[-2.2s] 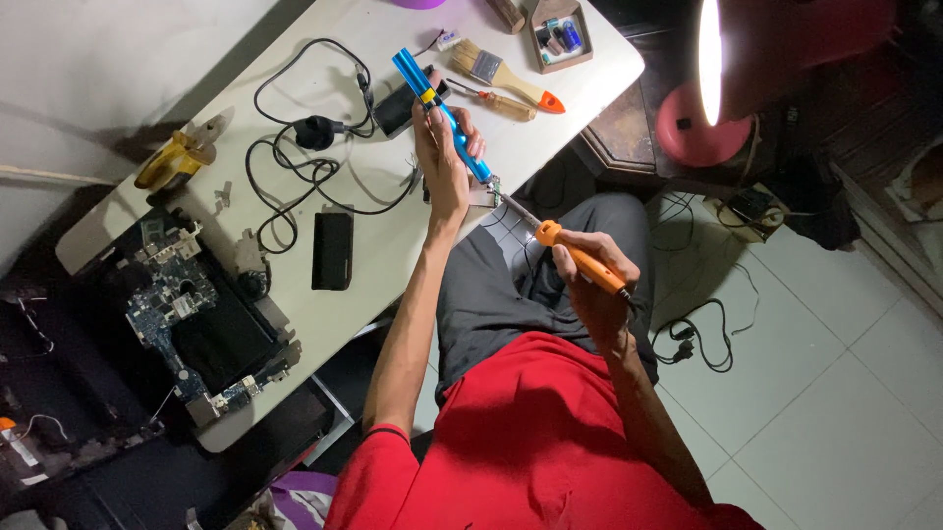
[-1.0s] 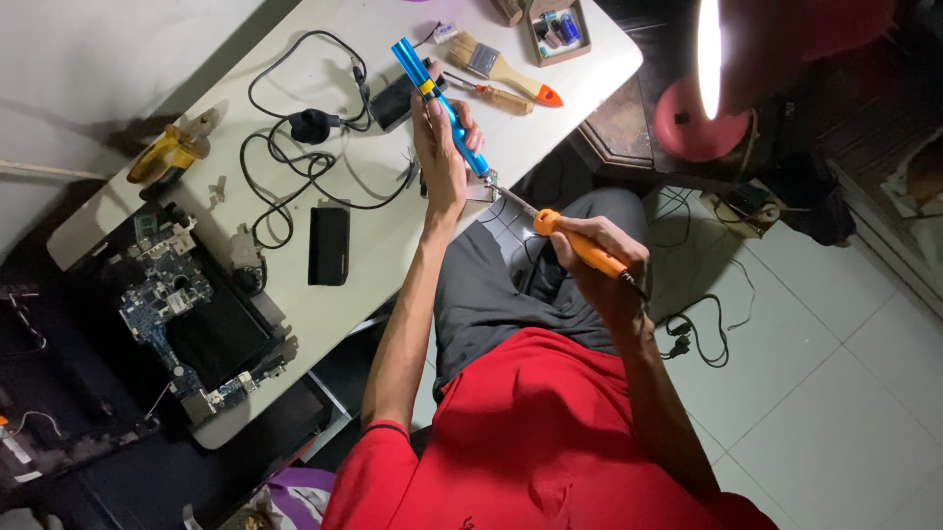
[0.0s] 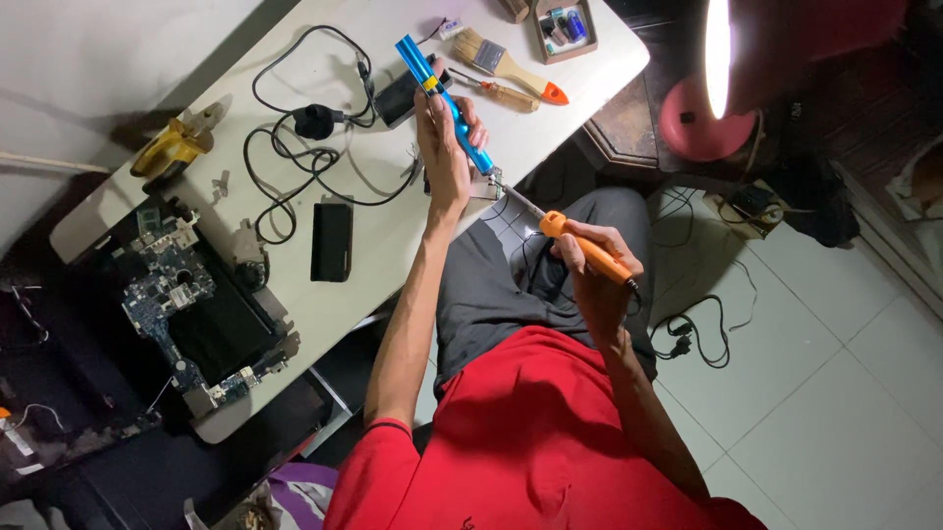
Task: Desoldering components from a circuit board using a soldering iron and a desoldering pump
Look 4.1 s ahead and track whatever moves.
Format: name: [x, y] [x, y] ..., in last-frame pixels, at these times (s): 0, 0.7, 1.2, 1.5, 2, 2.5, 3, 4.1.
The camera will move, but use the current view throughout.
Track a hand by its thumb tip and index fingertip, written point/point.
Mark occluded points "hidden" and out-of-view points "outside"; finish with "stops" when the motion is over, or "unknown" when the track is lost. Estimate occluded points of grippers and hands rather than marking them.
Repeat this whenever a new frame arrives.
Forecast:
blue desoldering pump: [445, 105] [446, 102] [444, 105] [447, 103] [446, 103] [447, 103] [445, 102] [441, 81]
orange soldering iron: [572, 237] [568, 237] [573, 239] [574, 239] [573, 240] [571, 240] [568, 242] [582, 221]
left hand: [438, 96]/[442, 60] [442, 96]/[444, 59] [436, 99]/[439, 61] [441, 98]/[444, 63] [441, 99]/[442, 62] [441, 98]/[444, 61] [440, 97]/[453, 68] [423, 60]/[433, 36]
right hand: [566, 240]/[571, 228] [559, 239]/[567, 229] [566, 240]/[572, 229] [564, 242]/[572, 231] [565, 242]/[572, 231] [563, 240]/[568, 230] [556, 244]/[563, 231] [561, 231]/[573, 205]

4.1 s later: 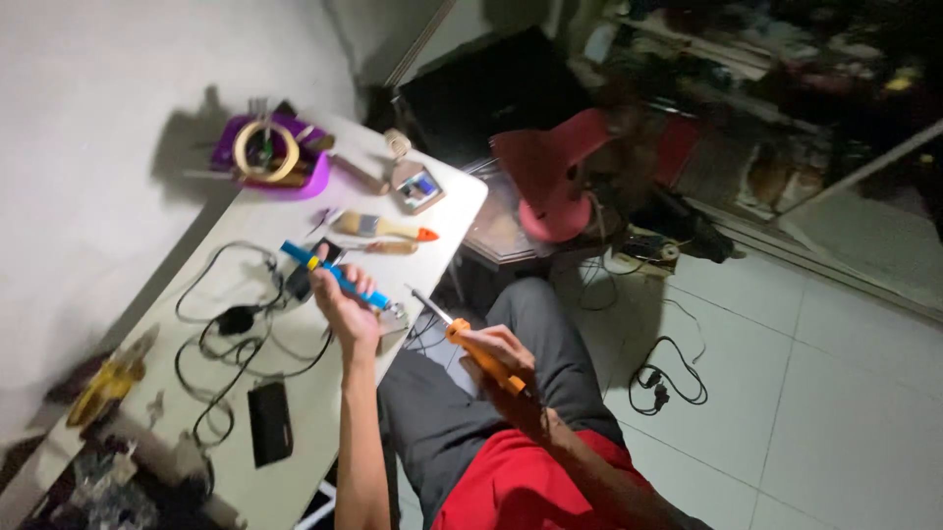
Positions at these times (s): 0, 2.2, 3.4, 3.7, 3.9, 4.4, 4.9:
blue desoldering pump: [337, 275] [304, 379] [338, 290] stops
left hand: [315, 267]/[323, 246] [254, 436]/[309, 342] [327, 287]/[331, 264] stops

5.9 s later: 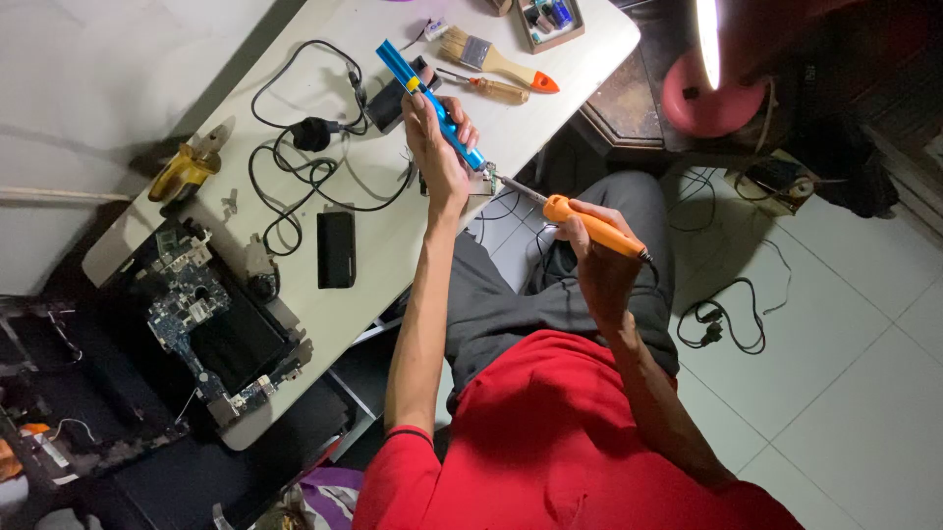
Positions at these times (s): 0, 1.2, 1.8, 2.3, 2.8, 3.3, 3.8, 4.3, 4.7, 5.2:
left hand: [417, 95]/[430, 67] [422, 96]/[431, 67] [417, 95]/[429, 65] [405, 98]/[417, 68] [405, 101]/[416, 71] [403, 102]/[414, 73] [405, 103]/[417, 74] [419, 102]/[429, 70] [422, 102]/[433, 72] [402, 108]/[419, 83]
right hand: [569, 223]/[573, 207] [567, 225]/[572, 209] [573, 222]/[576, 206] [565, 239]/[568, 217] [576, 226]/[574, 210] [560, 240]/[564, 218] [567, 236]/[571, 217] [563, 237]/[567, 217] [560, 230]/[564, 214] [565, 227]/[569, 210]

